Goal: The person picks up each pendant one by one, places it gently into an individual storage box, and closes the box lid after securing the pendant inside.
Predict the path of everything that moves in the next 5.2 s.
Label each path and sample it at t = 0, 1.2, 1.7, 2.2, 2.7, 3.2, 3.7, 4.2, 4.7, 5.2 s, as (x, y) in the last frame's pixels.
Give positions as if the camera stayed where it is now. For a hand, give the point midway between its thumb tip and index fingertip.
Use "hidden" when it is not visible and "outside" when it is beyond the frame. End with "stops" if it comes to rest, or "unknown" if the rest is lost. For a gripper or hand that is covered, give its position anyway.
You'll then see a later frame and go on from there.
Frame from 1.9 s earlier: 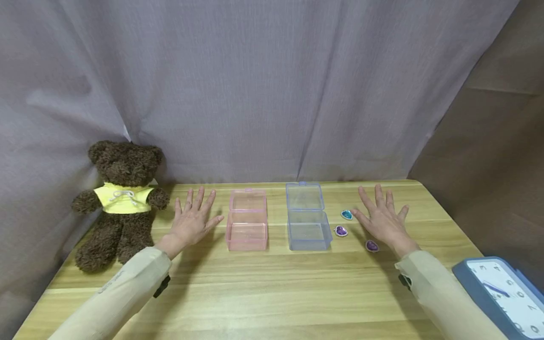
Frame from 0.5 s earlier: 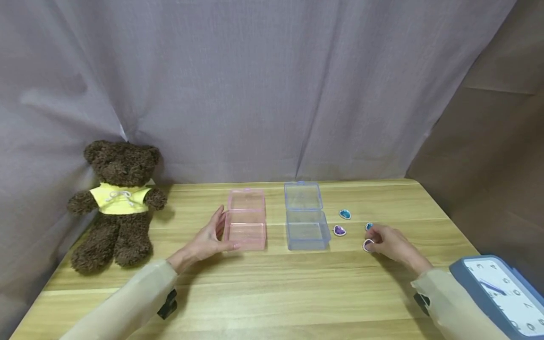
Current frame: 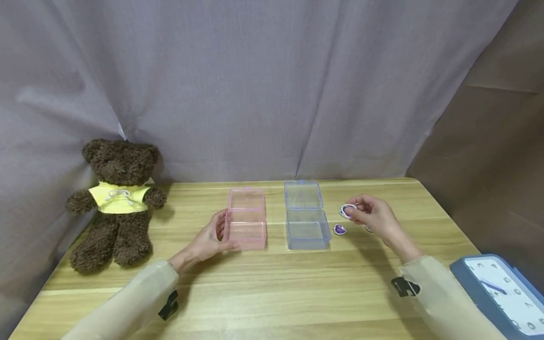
purple heart pendant: (348, 211) (234, 236) (234, 239) stops
purple heart pendant: (340, 229) (340, 229) (340, 229) (340, 229) (340, 229) (340, 229) (339, 229) (342, 229) (329, 201) (255, 209)
right hand: (353, 209) (246, 232) (247, 236) (248, 234) (280, 202) (348, 217) (348, 228) (351, 228) (339, 199) (267, 207)

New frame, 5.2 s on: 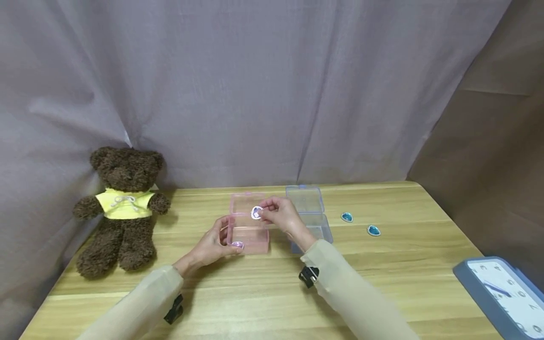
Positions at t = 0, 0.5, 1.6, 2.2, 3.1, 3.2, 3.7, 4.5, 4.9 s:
purple heart pendant: (257, 212) (237, 225) (237, 234) stops
left hand: (247, 232) (248, 232) (247, 232) (247, 232) (247, 220) (258, 220) (301, 228) (310, 226) (310, 227)
right hand: (269, 210) (250, 223) (249, 231) (249, 231) (330, 194) (347, 195) (377, 215) (381, 228) (381, 228)

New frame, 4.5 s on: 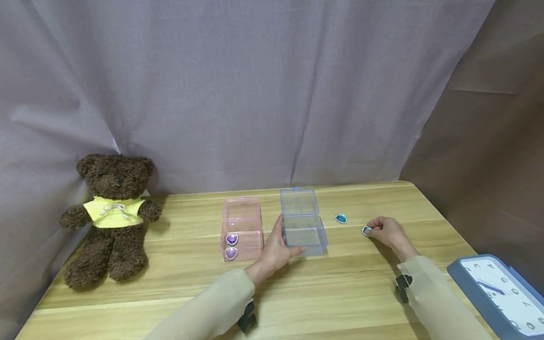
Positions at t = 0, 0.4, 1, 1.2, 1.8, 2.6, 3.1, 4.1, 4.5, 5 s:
blue heart pendant: (367, 230) (367, 232) (313, 221) (302, 229) (292, 242) stops
blue heart pendant: (341, 218) (341, 218) (341, 218) (341, 218) (341, 218) (341, 218) (341, 218) (339, 216) (316, 208) (299, 225)
right hand: (375, 229) (376, 229) (324, 218) (312, 224) (303, 239) (305, 240) (343, 204) (346, 213) (324, 206) (310, 222)

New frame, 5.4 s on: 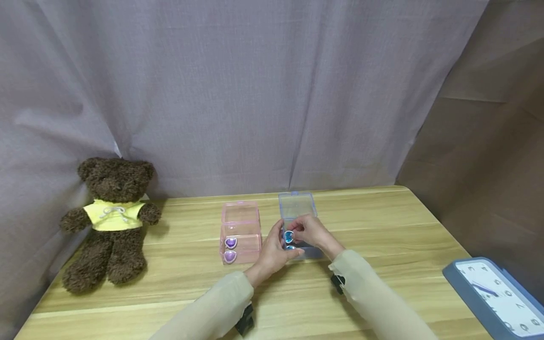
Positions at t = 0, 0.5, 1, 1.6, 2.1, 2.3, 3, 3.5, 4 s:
right hand: (301, 233) (300, 236) (302, 235) (325, 203) (326, 199) (331, 201) (328, 228) stops

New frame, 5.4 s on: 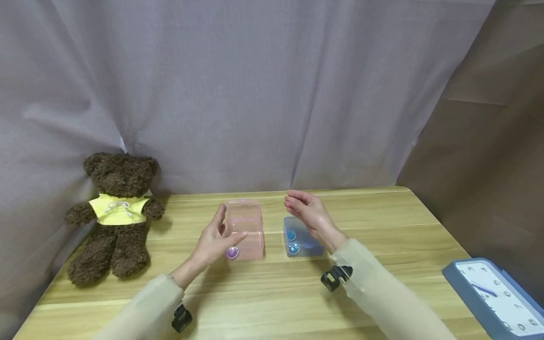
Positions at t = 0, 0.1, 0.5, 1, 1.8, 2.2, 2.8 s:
left hand: (245, 218) (238, 225) (240, 238) (241, 236) (241, 237) (241, 236) (238, 230)
right hand: (298, 197) (284, 198) (271, 207) (268, 195) (271, 232) (270, 234) unknown

